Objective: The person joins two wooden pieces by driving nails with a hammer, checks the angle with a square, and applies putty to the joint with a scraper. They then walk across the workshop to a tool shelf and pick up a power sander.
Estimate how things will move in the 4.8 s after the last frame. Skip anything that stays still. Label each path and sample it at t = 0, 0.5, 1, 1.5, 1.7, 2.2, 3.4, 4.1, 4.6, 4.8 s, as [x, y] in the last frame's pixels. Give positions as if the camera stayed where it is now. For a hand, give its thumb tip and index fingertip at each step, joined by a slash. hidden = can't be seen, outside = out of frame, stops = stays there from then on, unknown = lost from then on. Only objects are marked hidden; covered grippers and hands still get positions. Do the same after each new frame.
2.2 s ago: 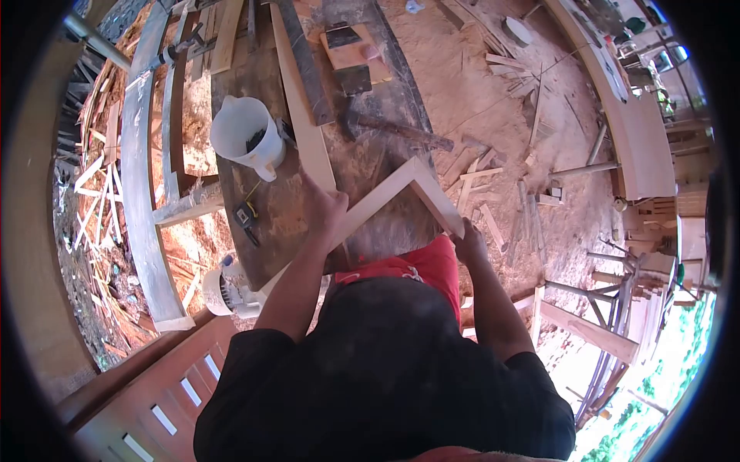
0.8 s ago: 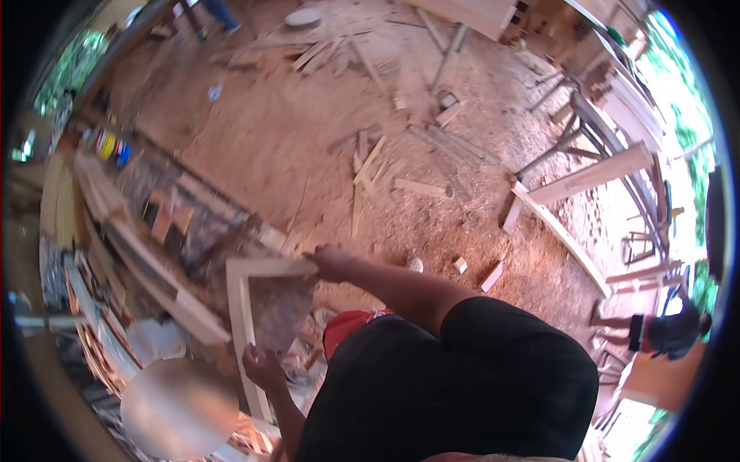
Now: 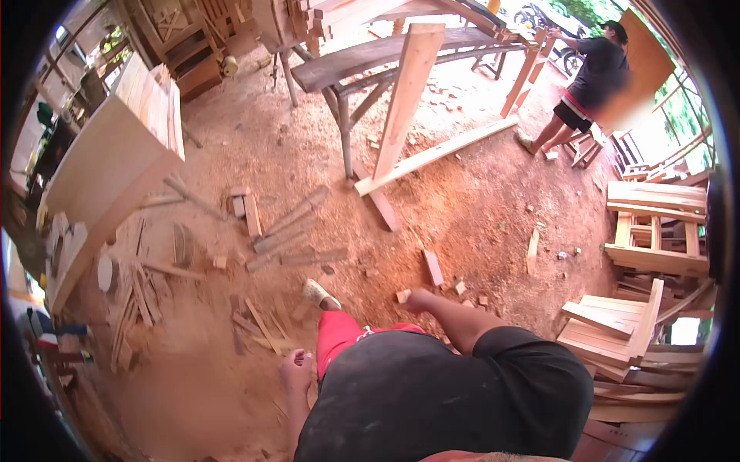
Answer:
left hand: [309, 354]/[303, 351] [225, 191]/[225, 190] [229, 211]/[226, 219] [223, 145]/[225, 154] [205, 117]/[207, 125] [203, 92]/[204, 98] [148, 93]/[151, 96] [83, 132]/[84, 137] [92, 158]/[94, 160] [85, 166]/[88, 166]
right hand: [402, 308]/[410, 309] [337, 204]/[341, 204] [257, 106]/[259, 106] [251, 94]/[254, 96] [239, 80]/[242, 82] [215, 50]/[217, 52] [127, 85]/[127, 86] [110, 105]/[112, 105] [83, 139]/[85, 138] [71, 149]/[72, 149]

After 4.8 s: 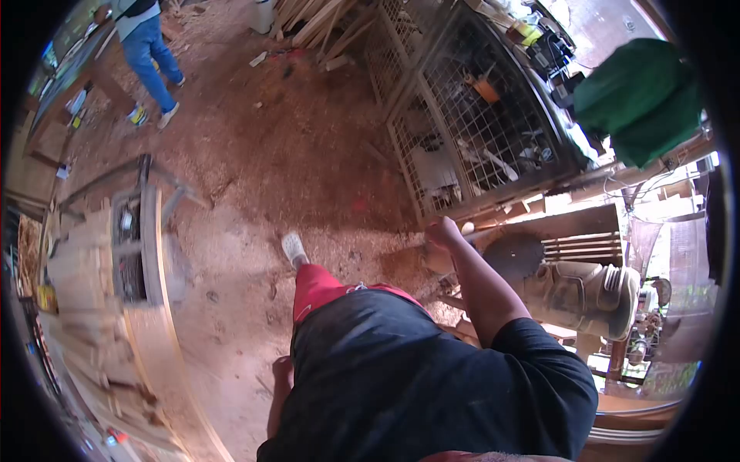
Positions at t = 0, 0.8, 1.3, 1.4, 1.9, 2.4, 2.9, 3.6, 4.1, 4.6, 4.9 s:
wire mesh cabinet door: [465, 127] [467, 106] [460, 103] [456, 97] [432, 111] [399, 142] stops
left hand: [294, 354]/[293, 356] [231, 131]/[230, 132] [257, 99]/[258, 100] [257, 77]/[257, 78] [304, 25]/[303, 27] [340, 14]/[342, 17] [322, 12]/[319, 15] [326, 9]/[327, 10] [338, 9]/[337, 11] [341, 15]/[343, 16] [340, 18]/[343, 21]
right hand: [428, 230]/[426, 231] [448, 56]/[463, 55] [454, 53]/[464, 56] [446, 55]/[458, 54] [405, 67]/[415, 67] [297, 132]/[297, 141] [432, 73]/[432, 78] [489, 84]/[489, 89] [495, 83]/[494, 88] [499, 68]/[494, 70] [437, 45]/[437, 51]

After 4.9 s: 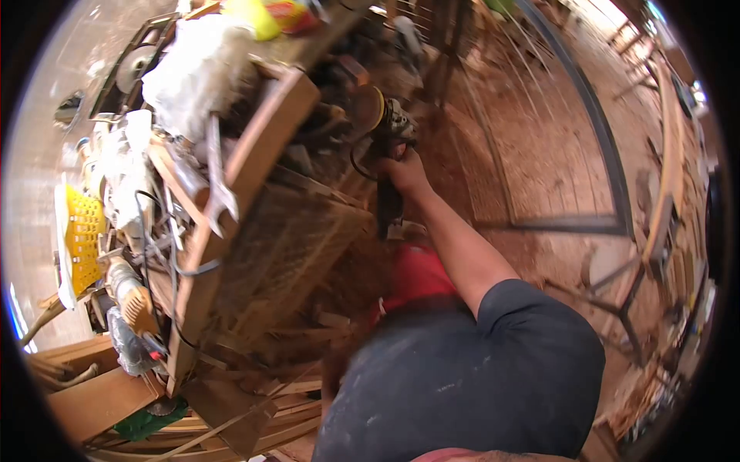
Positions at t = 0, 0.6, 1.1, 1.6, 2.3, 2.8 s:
wire mesh cabinet door: [532, 133] [532, 133] [532, 133] [544, 138] [630, 37] hidden
corded power disc sander: [388, 144] [508, 316] [623, 322] [646, 262] [646, 105] [647, 56]
left hand: [343, 355]/[341, 351] [491, 354]/[462, 279] [620, 343]/[622, 299] [577, 230]/[574, 213] [649, 90]/[640, 83] [644, 39]/[640, 39]
right hand: [378, 160]/[381, 156] [489, 328]/[516, 298] [606, 326]/[627, 303] [645, 276]/[642, 257] [645, 120]/[640, 116] [646, 64]/[642, 60]

